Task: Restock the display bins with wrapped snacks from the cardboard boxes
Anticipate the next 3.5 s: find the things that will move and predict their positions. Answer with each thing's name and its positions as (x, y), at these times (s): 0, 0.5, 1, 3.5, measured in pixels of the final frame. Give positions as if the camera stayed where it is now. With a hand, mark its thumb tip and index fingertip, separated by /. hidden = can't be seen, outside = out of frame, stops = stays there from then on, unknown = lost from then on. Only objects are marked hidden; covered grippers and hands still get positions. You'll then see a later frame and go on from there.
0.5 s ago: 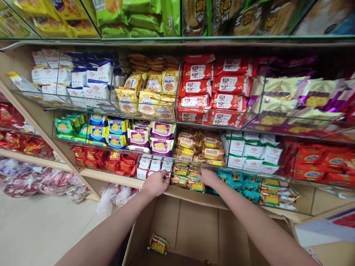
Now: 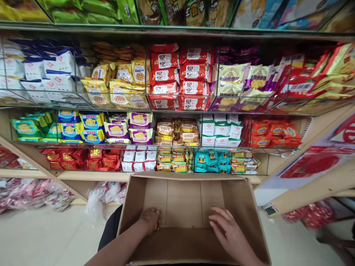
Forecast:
yellow-green snack packet: (156, 221) (171, 214) (197, 200) (185, 155)
left hand: (157, 229)/(161, 217) (174, 217)/(174, 211) (194, 202)/(191, 191) (155, 167)/(153, 173)
right hand: (213, 224)/(208, 220) (209, 228)/(205, 224) (202, 203)/(200, 204) (181, 160)/(182, 155)

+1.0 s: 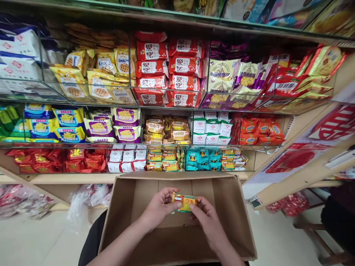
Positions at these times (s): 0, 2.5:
yellow-green snack packet: (186, 202) (175, 155)
left hand: (183, 204)/(180, 192) (143, 168)/(141, 174)
right hand: (191, 205)/(190, 205) (172, 160)/(173, 155)

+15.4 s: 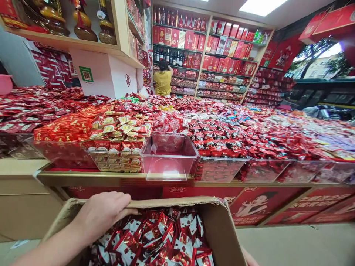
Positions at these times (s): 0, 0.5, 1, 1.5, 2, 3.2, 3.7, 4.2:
cardboard box of red-white candies: hidden hidden (139, 261) (155, 262) (152, 243) (148, 219) (146, 204) (149, 197)
red-white candy packet: hidden hidden hidden hidden hidden (170, 140) (152, 152) hidden

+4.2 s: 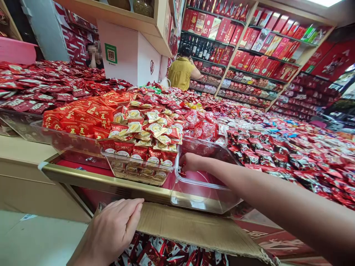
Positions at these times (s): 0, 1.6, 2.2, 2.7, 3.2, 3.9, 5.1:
cardboard box of red-white candies: (183, 240) outside outside outside outside outside (170, 247)
red-white candy packet: hidden (213, 258) (210, 217) (206, 222) outside outside (196, 174)
left hand: (139, 210)/(143, 204) outside/(207, 250) (204, 208)/(206, 212) (196, 235)/(206, 210) (157, 258)/(166, 247) (172, 263)/(170, 265) (128, 200)/(132, 198)

